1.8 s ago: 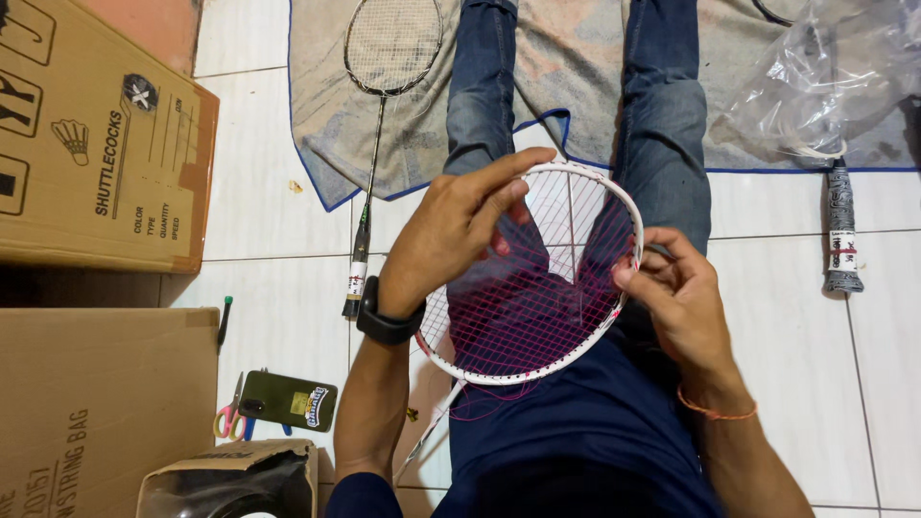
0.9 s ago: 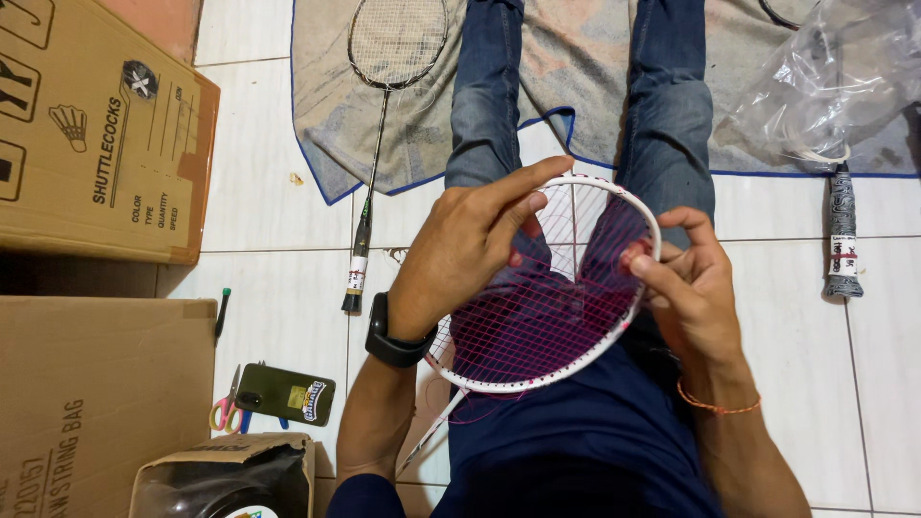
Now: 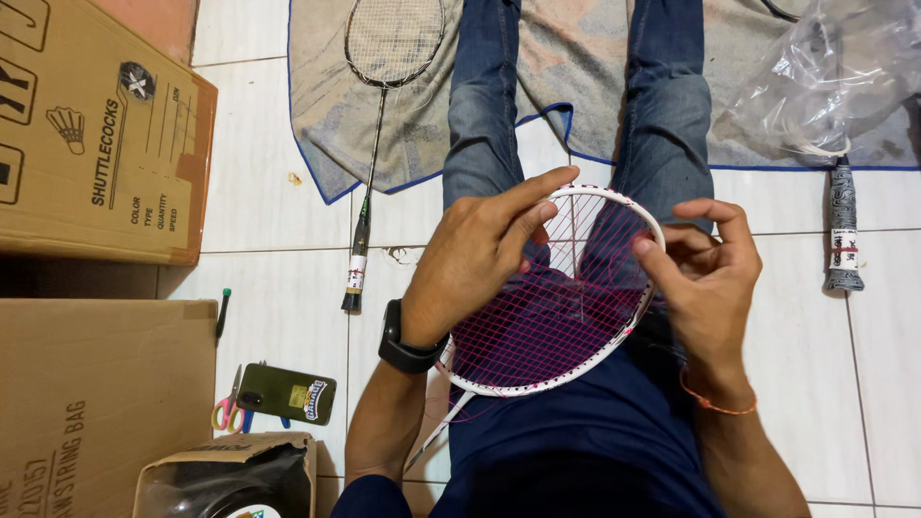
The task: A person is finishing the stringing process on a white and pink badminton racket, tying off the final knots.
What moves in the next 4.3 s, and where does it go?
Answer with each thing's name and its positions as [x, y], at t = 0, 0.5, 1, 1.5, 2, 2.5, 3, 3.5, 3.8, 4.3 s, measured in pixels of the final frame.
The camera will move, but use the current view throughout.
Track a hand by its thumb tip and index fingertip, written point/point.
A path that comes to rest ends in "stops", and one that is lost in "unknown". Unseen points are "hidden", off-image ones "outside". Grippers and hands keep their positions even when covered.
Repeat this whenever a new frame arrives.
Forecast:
white and pink badminton racket: [541, 299] [542, 305] [542, 312] [538, 312] [540, 315] [534, 313] [535, 314] [529, 315] [513, 315] [517, 317]
pink racket string: [587, 285] [584, 284] [578, 284] [570, 277] [557, 276] [542, 273] [531, 275] [524, 276] [489, 271] [500, 272]
left hand: [546, 208]/[575, 171] [545, 218]/[575, 179] [549, 227]/[574, 185] [538, 232]/[564, 191] [539, 242]/[548, 211] [513, 247]/[528, 227] [502, 247]/[507, 242] [497, 260]/[505, 250] [455, 248]/[472, 245] [477, 253]/[491, 254]
right hand: [637, 243]/[677, 217] [628, 235]/[656, 208] [619, 237]/[637, 201] [589, 225]/[608, 181] [572, 231]/[580, 185] [539, 233]/[531, 190] [526, 253]/[500, 188] [512, 256]/[484, 198] [488, 247]/[498, 242] [504, 255]/[516, 260]

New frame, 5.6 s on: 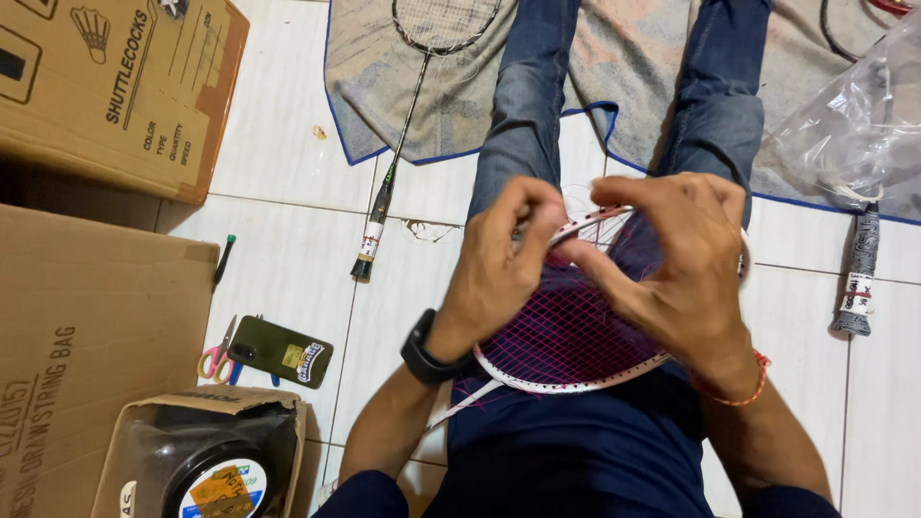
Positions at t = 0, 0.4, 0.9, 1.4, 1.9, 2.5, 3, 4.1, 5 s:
white and pink badminton racket: [590, 308] [592, 300] [535, 263] [482, 282] [479, 274] [471, 296] [523, 253] [518, 252] [534, 260]
pink racket string: [570, 259] [636, 246] [559, 248] [579, 250] [594, 248] [614, 265] [664, 284] [696, 281] [680, 278]
left hand: [558, 212]/[561, 216] [547, 178]/[547, 136] [615, 210]/[639, 170] [578, 230]/[597, 240] [575, 250]/[620, 206] [603, 272]/[655, 268] [681, 280]/[684, 305] [671, 282]/[704, 331] [685, 283]/[671, 327]
right hand: [558, 245]/[601, 195] [849, 69]/[832, 71] [686, 197]/[690, 173] [641, 217]/[628, 221] [634, 228]/[628, 245] [669, 265]/[723, 313] [772, 303]/[809, 243] [751, 275]/[752, 279] [724, 292]/[724, 236]

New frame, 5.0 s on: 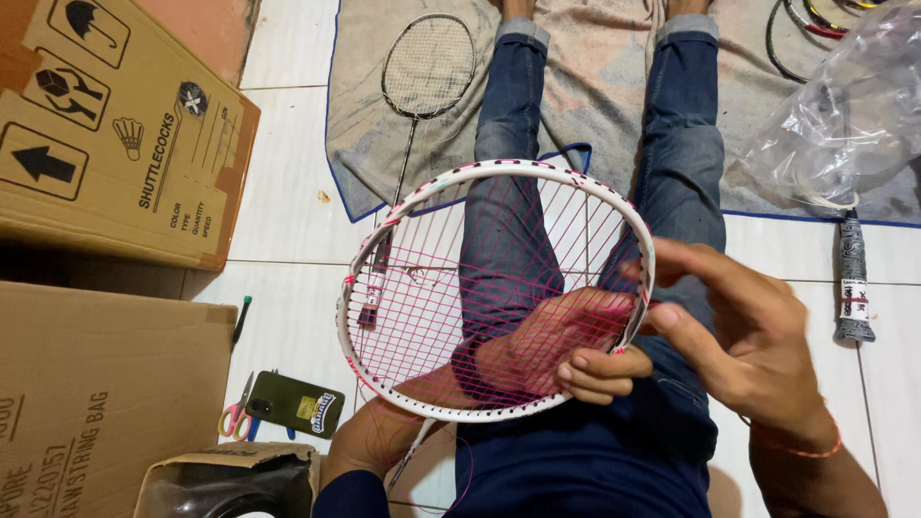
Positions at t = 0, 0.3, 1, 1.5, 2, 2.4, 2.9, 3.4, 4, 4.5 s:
white and pink badminton racket: [492, 295] [528, 283] [537, 294] [536, 299] [540, 301] [553, 305] [556, 315] [560, 323] stops
pink racket string: [619, 299] [616, 289] [597, 302] [594, 305] [597, 305] [612, 309] stops
left hand: [627, 304]/[614, 344] [531, 213]/[596, 216] [536, 214]/[571, 179] [533, 219]/[566, 183] [534, 213]/[568, 181] [548, 219]/[581, 187] [550, 233]/[581, 201] [558, 246]/[592, 214] stops
right hand: [656, 308]/[650, 259] [649, 299]/[643, 257] [628, 282]/[638, 255] [631, 290]/[665, 268] [644, 299]/[676, 267] [657, 310]/[684, 270] [654, 307]/[682, 269] [651, 283]/[702, 265] [648, 277]/[691, 257] [644, 272]/[683, 243]

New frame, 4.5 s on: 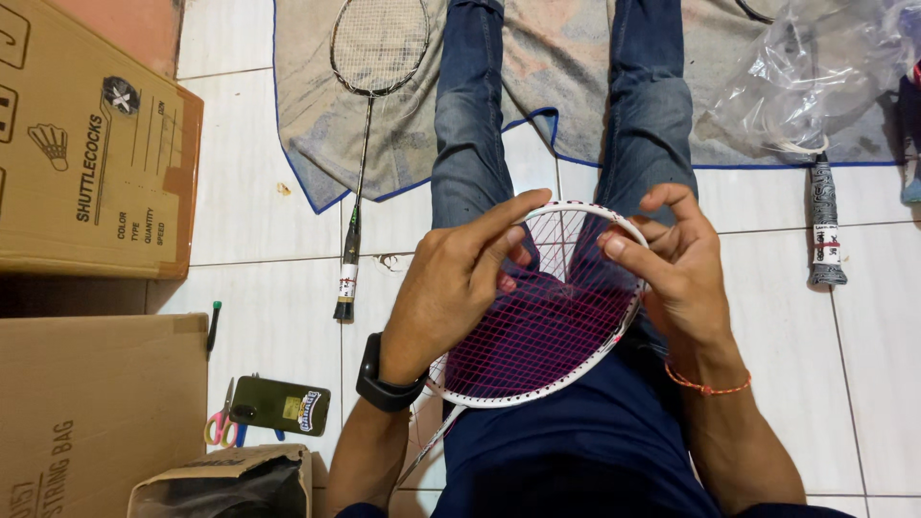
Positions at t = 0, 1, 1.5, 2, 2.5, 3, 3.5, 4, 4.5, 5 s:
white and pink badminton racket: [527, 311] [542, 313] [547, 319] [543, 319] [522, 323] [514, 325] [513, 326] [513, 327] [506, 324] [395, 264]
pink racket string: [573, 285] [566, 278] [552, 275] [538, 273] [513, 275] [518, 285] [515, 286] [512, 288] [492, 276] [477, 252]
left hand: [513, 234]/[548, 194] [536, 239]/[564, 200] [530, 247]/[533, 224] [507, 258]/[520, 240] [483, 255]/[493, 250] [490, 250]/[475, 220] [488, 254]/[471, 210] [487, 255]/[471, 215] [473, 243]/[478, 243] [431, 181]/[449, 145]
right hand: [607, 244]/[644, 209] [580, 226]/[612, 183] [565, 241]/[577, 182] [530, 248]/[526, 182] [513, 246]/[507, 198] [534, 274]/[541, 280] [533, 273]/[541, 282] [531, 272]/[535, 279] [492, 247]/[498, 242] [630, 186]/[640, 182]

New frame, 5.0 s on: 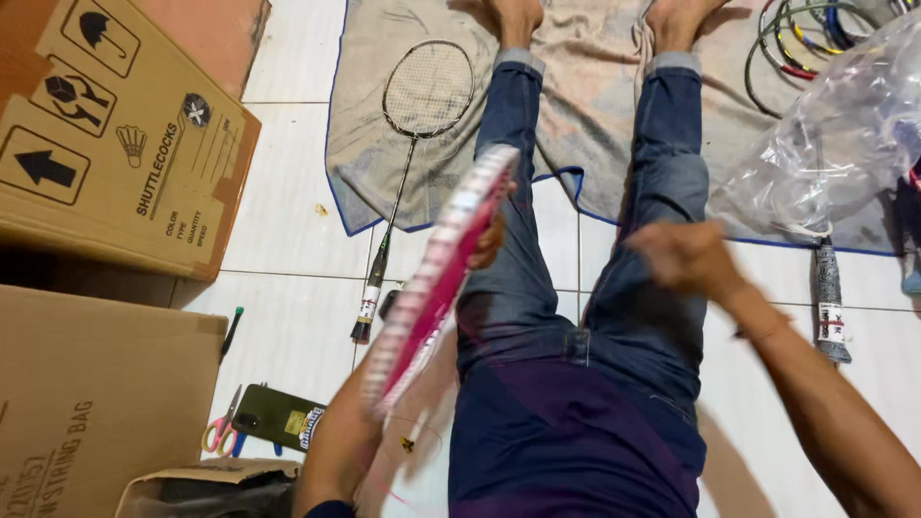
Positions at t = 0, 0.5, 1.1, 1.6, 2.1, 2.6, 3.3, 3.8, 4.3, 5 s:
white and pink badminton racket: [439, 285] [456, 324] [364, 345] [479, 328] [479, 299] [491, 304] [487, 310] [489, 315] [531, 310] [545, 326]
pink racket string: [504, 288] [516, 331] [546, 264] [579, 293] [598, 302] [623, 306] [620, 310] [612, 314] [601, 315] [598, 325]
left hand: [483, 215]/[501, 186] [539, 254]/[558, 215] [496, 271]/[530, 208] [576, 289]/[602, 281] [599, 283]/[610, 306] [618, 307]/[643, 332] [610, 311]/[628, 337] [613, 311]/[618, 349] [517, 210]/[561, 197] [553, 241]/[588, 217]
right hand: [653, 243]/[662, 241] [652, 240]/[658, 264] [715, 217]/[725, 239] [602, 292]/[597, 301] [641, 298]/[667, 305] [654, 300]/[656, 292] [652, 301]/[654, 308] [640, 306]/[639, 318] [636, 311]/[626, 271] [643, 328]/[653, 294]

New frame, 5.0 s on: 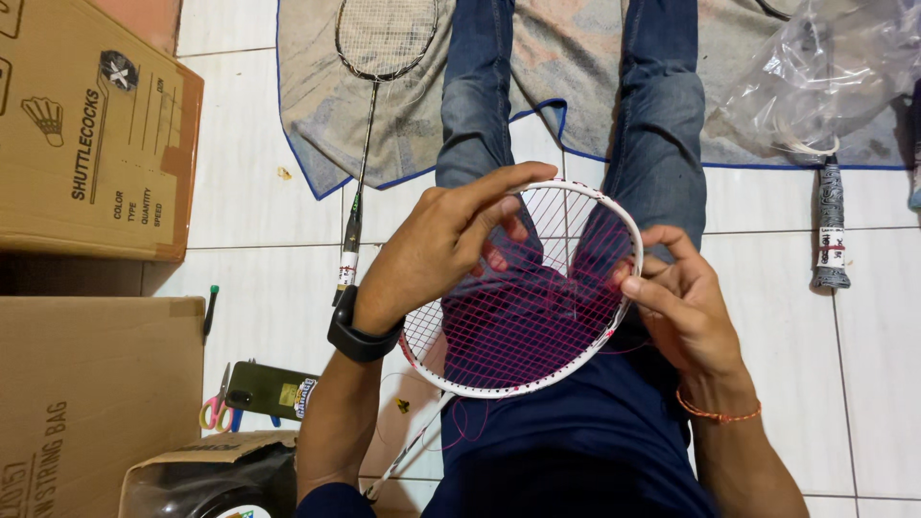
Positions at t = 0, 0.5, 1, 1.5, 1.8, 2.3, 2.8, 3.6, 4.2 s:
white and pink badminton racket: [515, 295] [514, 302] [518, 305] [519, 310] [524, 314] [523, 316] [519, 319] [524, 319] [512, 318]
pink racket string: [573, 291] [568, 289] [567, 287] [565, 285] [564, 287] [559, 283] [552, 280] [540, 277] [516, 277]
left hand: [513, 203]/[554, 170] [509, 218]/[554, 179] [512, 223]/[552, 184] [517, 232]/[555, 193] [522, 240]/[557, 197] [528, 245]/[557, 202] [526, 249]/[555, 203] [495, 245]/[535, 233] [488, 255]/[500, 244]
right hand: [624, 287]/[635, 248] [618, 271]/[645, 229] [611, 252]/[641, 225] [604, 247]/[631, 213] [592, 241]/[621, 201] [579, 237]/[600, 200] [563, 240]/[572, 190] [544, 249]/[524, 177] [510, 255]/[491, 187]

